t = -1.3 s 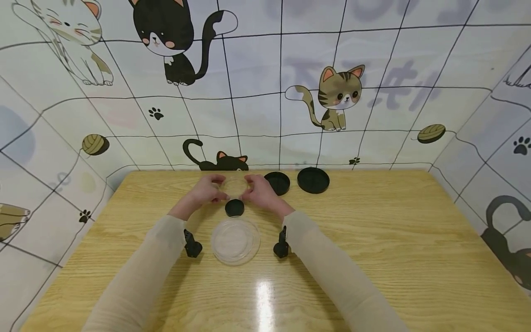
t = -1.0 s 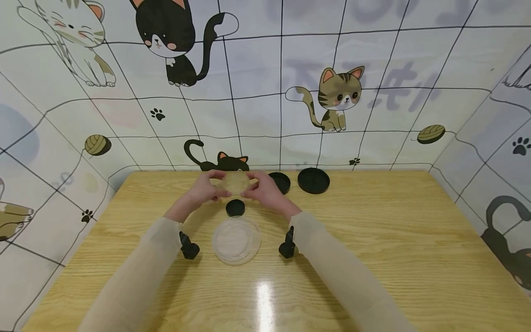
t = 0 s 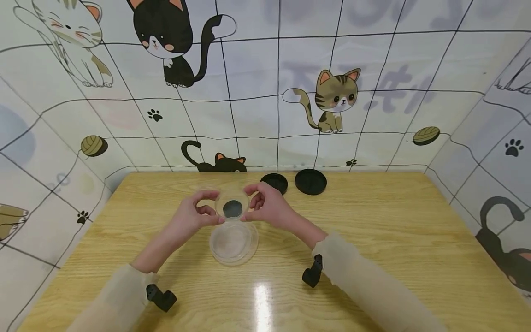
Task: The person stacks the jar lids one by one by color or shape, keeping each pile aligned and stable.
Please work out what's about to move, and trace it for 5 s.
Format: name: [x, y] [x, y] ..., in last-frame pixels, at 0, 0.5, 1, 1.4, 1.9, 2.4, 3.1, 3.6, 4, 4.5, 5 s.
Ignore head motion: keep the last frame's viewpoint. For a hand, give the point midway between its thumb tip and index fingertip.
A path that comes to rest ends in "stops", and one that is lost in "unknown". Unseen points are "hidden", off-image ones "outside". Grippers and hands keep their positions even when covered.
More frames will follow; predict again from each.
clear plastic lid: [232, 203] [225, 231] [225, 238] stops
left hand: [225, 206] [217, 233] [218, 238] [220, 240] [221, 241] [221, 242] [203, 211] [192, 192] [196, 193] [199, 193] [205, 196]
right hand: [246, 205] [239, 229] [238, 234] [237, 236] [237, 237] [237, 238] [232, 213] [222, 186] [220, 187] [221, 190] [222, 191]

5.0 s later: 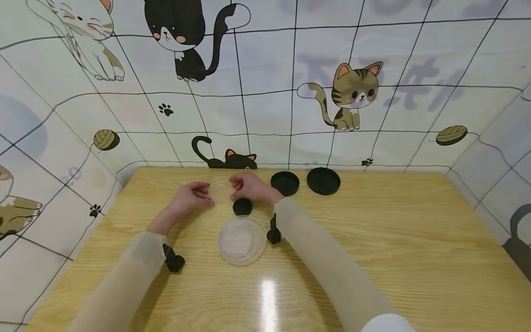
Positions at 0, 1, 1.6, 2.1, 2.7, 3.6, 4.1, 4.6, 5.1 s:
smaller clear plastic lid: [220, 191] [221, 190] [223, 186] [227, 198] [235, 235] [235, 239] stops
left hand: [214, 193] [215, 192] [216, 187] [218, 202] [225, 235] [226, 242] [224, 237] [246, 205] [288, 177]
right hand: [232, 189] [231, 188] [235, 184] [240, 198] [246, 231] [244, 236] [246, 230] [274, 206] [322, 178]

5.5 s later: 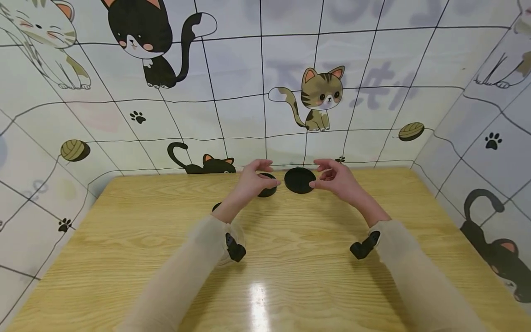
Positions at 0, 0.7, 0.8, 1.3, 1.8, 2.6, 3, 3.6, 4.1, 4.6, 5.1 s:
large black lid: [300, 180] [300, 180] [300, 180] [300, 179] [303, 182] [308, 189] [309, 189] [306, 191] [298, 208] [296, 225] [295, 236]
left hand: [279, 172] [295, 183] [295, 184] [294, 184] [296, 186] [302, 192] [302, 191] [298, 194] [288, 211] [287, 229] [285, 241]
right hand: [316, 172] [317, 176] [317, 176] [315, 177] [314, 182] [321, 190] [321, 189] [321, 193] [315, 210] [314, 228] [312, 236]

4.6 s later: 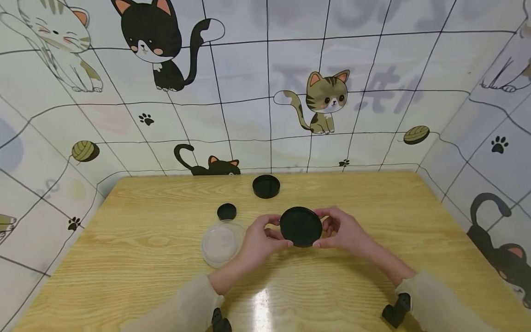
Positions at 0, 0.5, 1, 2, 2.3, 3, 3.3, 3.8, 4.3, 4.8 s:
large black lid: [300, 227] [299, 237] [295, 239] [292, 243] stops
left hand: [291, 231] [289, 242] [286, 245] [276, 208] [271, 183] [255, 175] [257, 180] [261, 185] [266, 190] [267, 192]
right hand: [318, 229] [316, 238] [312, 241] [312, 216] [303, 194] [280, 181] [281, 183] [281, 183] [282, 187] [281, 189]

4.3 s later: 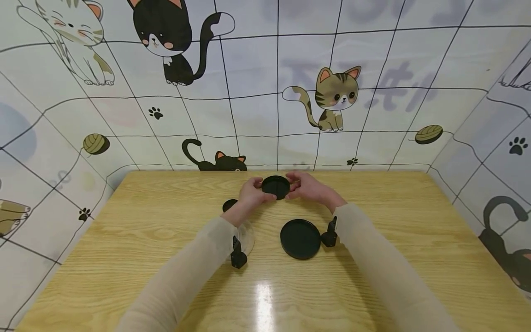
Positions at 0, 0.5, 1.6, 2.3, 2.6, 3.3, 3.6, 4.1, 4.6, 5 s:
medium black lid: [275, 187] [276, 189] [276, 189] [280, 186] [283, 193] [295, 222] [298, 232] stops
left hand: [273, 187] [273, 189] [273, 191] [276, 188] [279, 194] [288, 224] [291, 233] [292, 237] stops
right hand: [289, 185] [288, 187] [287, 189] [293, 186] [298, 193] [309, 221] [311, 230] [311, 234] stops

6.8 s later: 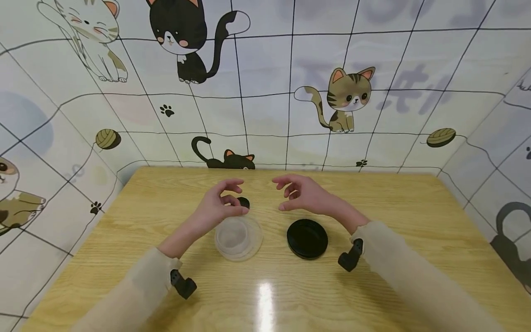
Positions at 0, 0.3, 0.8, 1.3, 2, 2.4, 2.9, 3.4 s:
left hand: [249, 196] [235, 196] [229, 201] [233, 202] [233, 201] [233, 203] [234, 203] [241, 199]
right hand: [279, 195] [262, 195] [250, 199] [249, 202] [246, 199] [245, 202] [246, 201] [254, 197]

